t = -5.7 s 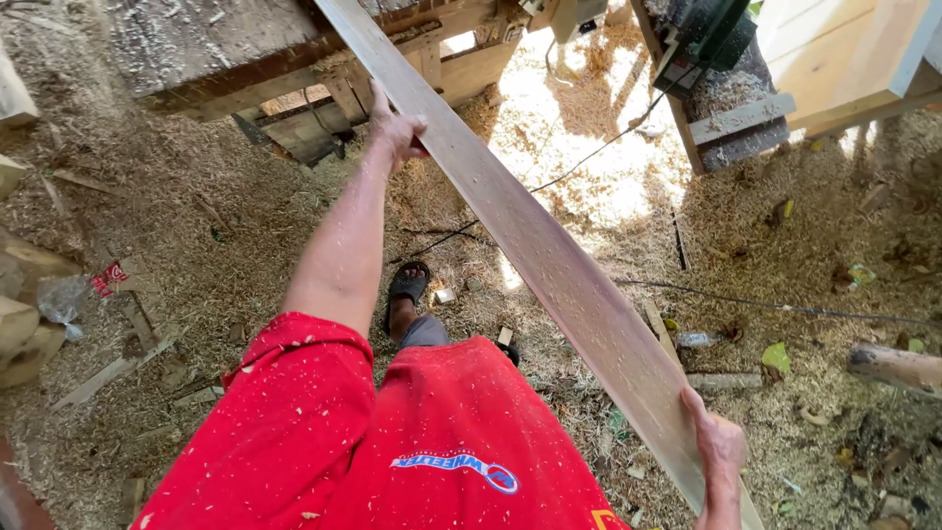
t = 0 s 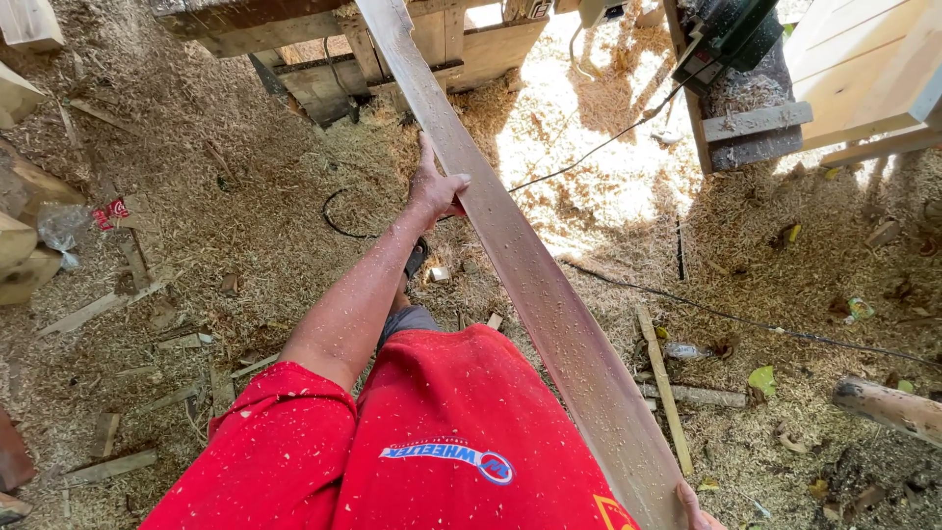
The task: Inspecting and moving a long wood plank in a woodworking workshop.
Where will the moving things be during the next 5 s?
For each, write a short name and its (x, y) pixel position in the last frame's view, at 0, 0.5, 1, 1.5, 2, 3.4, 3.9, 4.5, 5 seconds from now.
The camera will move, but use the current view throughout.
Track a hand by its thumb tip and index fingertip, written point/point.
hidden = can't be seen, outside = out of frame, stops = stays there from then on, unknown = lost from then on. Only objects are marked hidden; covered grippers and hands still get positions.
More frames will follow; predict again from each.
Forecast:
long wood plank: (524, 269) (521, 266) (521, 262) (518, 255) (515, 249) (530, 271) (538, 279) (533, 266) (521, 255)
left hand: (464, 180)/(415, 132) (462, 175)/(412, 125) (460, 171)/(408, 121) (457, 161)/(406, 112) (455, 155)/(405, 104) (463, 173)/(410, 124) (472, 189)/(419, 141) (465, 173)/(412, 126) (458, 164)/(405, 116)

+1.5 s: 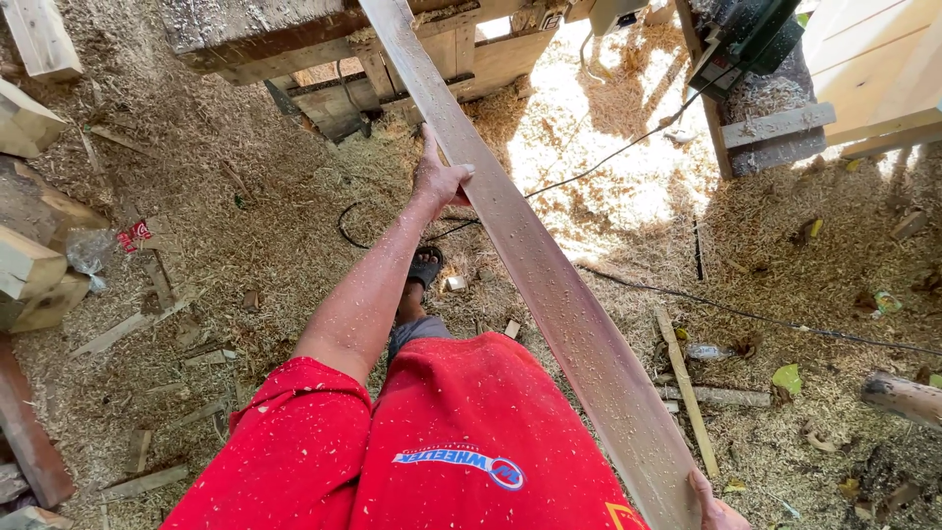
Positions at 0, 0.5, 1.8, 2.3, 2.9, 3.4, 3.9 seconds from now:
long wood plank: (531, 261) (528, 254) (543, 276) (551, 284) (547, 271) (535, 261) (527, 252)
left hand: (469, 169)/(419, 123) (467, 163)/(417, 116) (475, 181)/(422, 135) (484, 196)/(432, 151) (477, 181)/(425, 137) (470, 172)/(418, 127) (469, 165)/(416, 116)

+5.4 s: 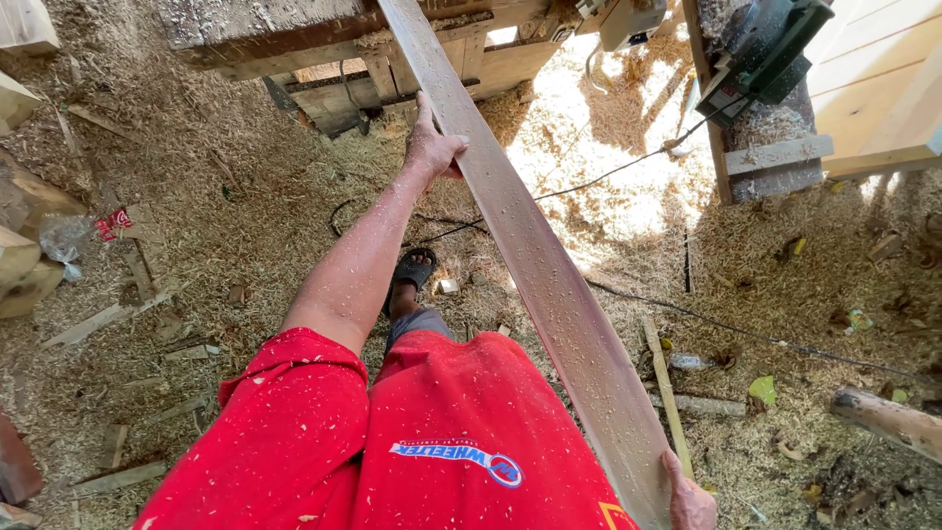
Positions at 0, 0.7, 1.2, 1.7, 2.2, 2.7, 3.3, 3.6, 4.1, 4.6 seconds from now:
long wood plank: (517, 233) (515, 221) (516, 214) (516, 211) (519, 207) (527, 223) (543, 263) (535, 267) (512, 233) (515, 246)
left hand: (464, 142)/(414, 88) (464, 132)/(413, 80) (463, 126)/(413, 70) (461, 118)/(410, 65) (463, 112)/(409, 56) (468, 126)/(419, 77) (471, 173)/(420, 127) (494, 211)/(447, 168) (471, 190)/(431, 151) (477, 215)/(440, 179)
right hand: (667, 451)/(669, 476) (665, 444)/(664, 475) (662, 440)/(660, 477) (663, 433)/(664, 468) (665, 427)/(663, 456) (670, 444)/(666, 443) (708, 468)/(703, 461) (658, 426)/(660, 437) (608, 376)/(614, 387) (629, 422)/(627, 417)

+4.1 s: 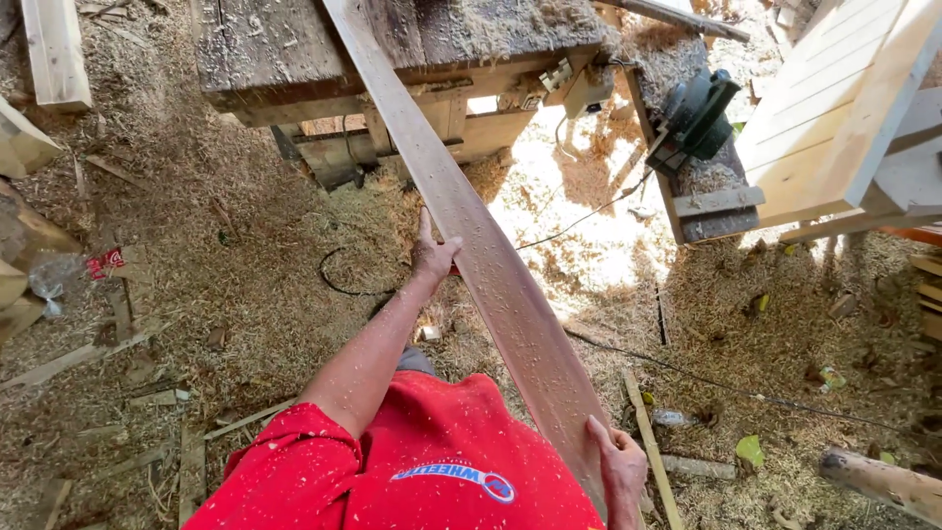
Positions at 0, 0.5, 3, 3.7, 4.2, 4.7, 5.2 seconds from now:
long wood plank: (497, 283) (501, 296) (527, 311) (519, 319) (526, 318) (503, 290) (503, 292)
left hand: (459, 242)/(422, 207) (465, 265)/(430, 232) (495, 275)/(442, 230) (488, 281)/(438, 235) (488, 273)/(438, 228) (452, 225)/(408, 195) (456, 224)/(408, 193)
right hand: (594, 423)/(601, 435) (619, 474)/(616, 469) (636, 480)/(646, 505) (631, 490)/(643, 523) (632, 496)/(633, 500) (643, 502)/(653, 529) (632, 504)/(635, 521)

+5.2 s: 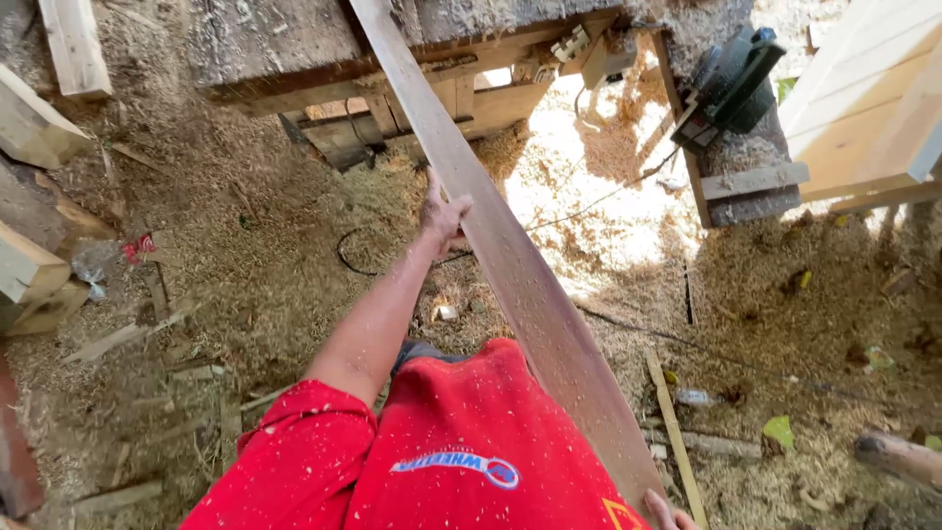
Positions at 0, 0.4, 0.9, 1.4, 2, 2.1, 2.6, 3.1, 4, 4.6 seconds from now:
long wood plank: (521, 272) (516, 265) (518, 260) (535, 278) (524, 277) (524, 276) (534, 293) (530, 273) (522, 258) (530, 261)
left hand: (471, 201)/(424, 169) (470, 190)/(425, 158) (473, 179)/(432, 144) (483, 199)/(438, 165) (478, 195)/(435, 160) (477, 191)/(433, 158) (481, 212)/(438, 175) (483, 186)/(439, 155) (473, 170)/(430, 136) (474, 173)/(430, 140)
right hand: (650, 490)/(652, 507) (643, 488)/(649, 512) (633, 483)/(635, 505) (661, 498)/(666, 517) (643, 504)/(646, 513) (639, 526)/(640, 495) (657, 514)/(667, 513) (664, 485)/(668, 511) (648, 466)/(654, 501) (659, 466)/(665, 502)

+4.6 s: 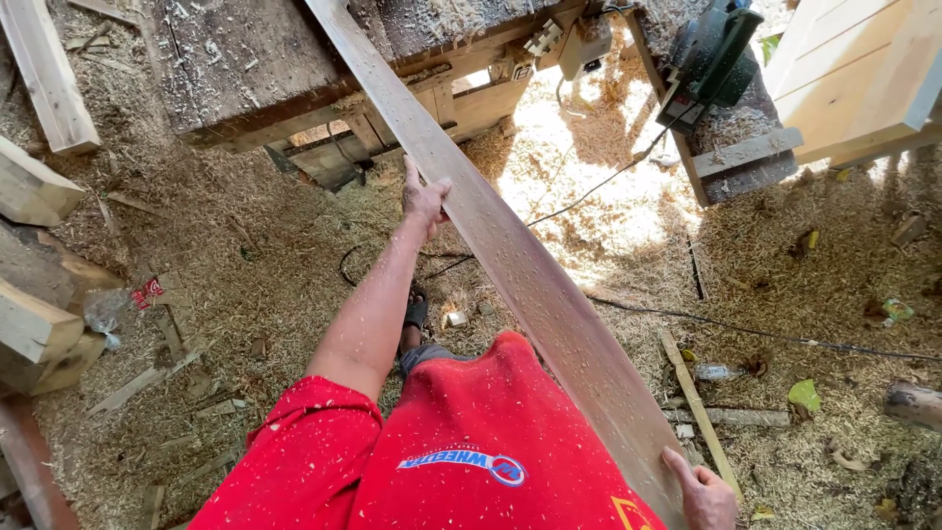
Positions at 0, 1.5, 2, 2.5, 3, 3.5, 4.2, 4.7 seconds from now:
left hand: (448, 182)/(401, 155) (448, 193)/(403, 167) (447, 182)/(399, 154) (446, 173)/(400, 145) (443, 162)/(395, 135) (455, 192)/(407, 166) (451, 178)/(403, 150) (448, 170)/(401, 143)
right hand: (669, 451)/(679, 486) (668, 485)/(661, 470) (666, 449)/(678, 485) (665, 441)/(676, 474) (660, 431)/(670, 467) (675, 472)/(682, 481) (673, 443)/(684, 476) (665, 441)/(672, 471)

